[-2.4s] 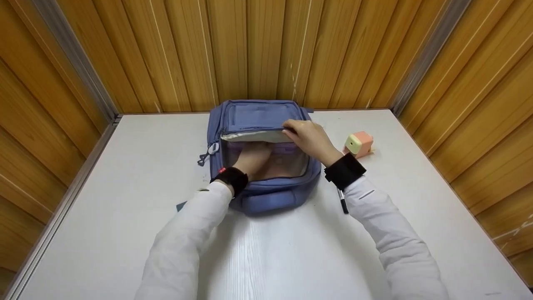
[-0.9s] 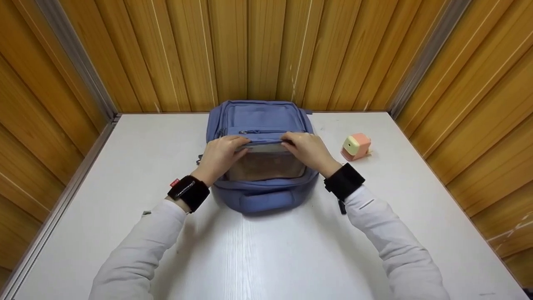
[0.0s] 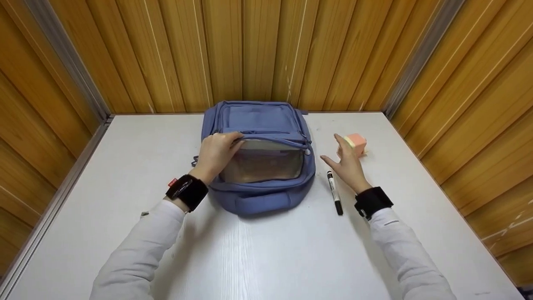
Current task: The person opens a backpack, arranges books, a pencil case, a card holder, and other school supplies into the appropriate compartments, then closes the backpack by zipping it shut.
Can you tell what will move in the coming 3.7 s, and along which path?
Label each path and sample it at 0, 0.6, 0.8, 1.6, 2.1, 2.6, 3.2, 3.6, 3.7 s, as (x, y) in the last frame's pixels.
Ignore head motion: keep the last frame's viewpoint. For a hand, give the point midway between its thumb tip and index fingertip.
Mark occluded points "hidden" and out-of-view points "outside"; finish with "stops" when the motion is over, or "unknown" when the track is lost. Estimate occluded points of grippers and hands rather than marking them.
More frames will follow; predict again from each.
pink and yellow pencil sharpener: (354, 145) (353, 145) (353, 145) (345, 149) (309, 164) (276, 165) (257, 164) stops
right hand: (333, 148) (362, 150) (361, 150) (353, 152) (316, 166) (281, 168) (263, 165) (264, 162) (268, 161)

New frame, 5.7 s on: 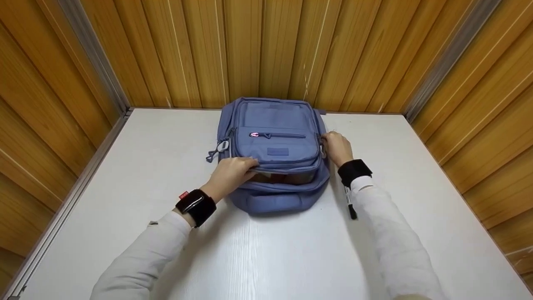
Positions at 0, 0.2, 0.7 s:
left hand: (261, 173) (264, 174) (277, 167)

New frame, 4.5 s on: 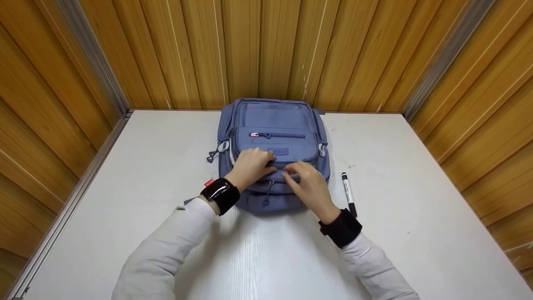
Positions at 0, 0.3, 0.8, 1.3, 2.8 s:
left hand: (278, 168) (279, 168) (282, 169) (275, 188) (231, 168)
right hand: (287, 176) (291, 166) (291, 164) (290, 165) (288, 169)

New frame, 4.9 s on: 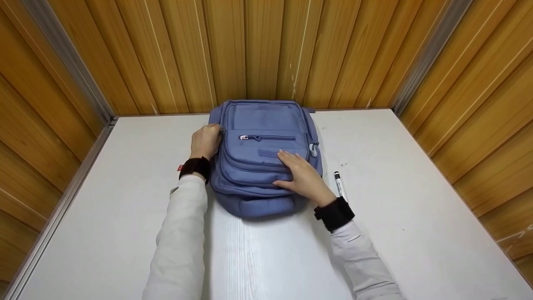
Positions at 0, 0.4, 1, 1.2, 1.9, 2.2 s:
left hand: (225, 135) (225, 139) (222, 143) (224, 147) (227, 159) (230, 164)

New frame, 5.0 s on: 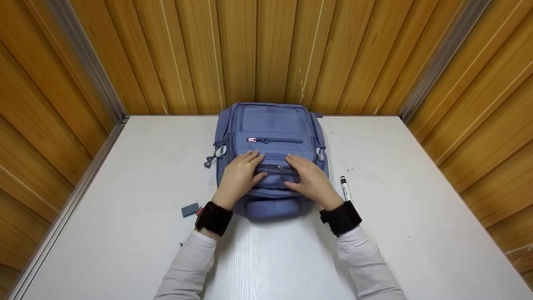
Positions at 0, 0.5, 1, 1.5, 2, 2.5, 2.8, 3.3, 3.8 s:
right hand: (290, 172) (285, 173) (287, 175) (292, 178) (318, 176) (327, 160) (326, 149) (325, 143) (318, 141)

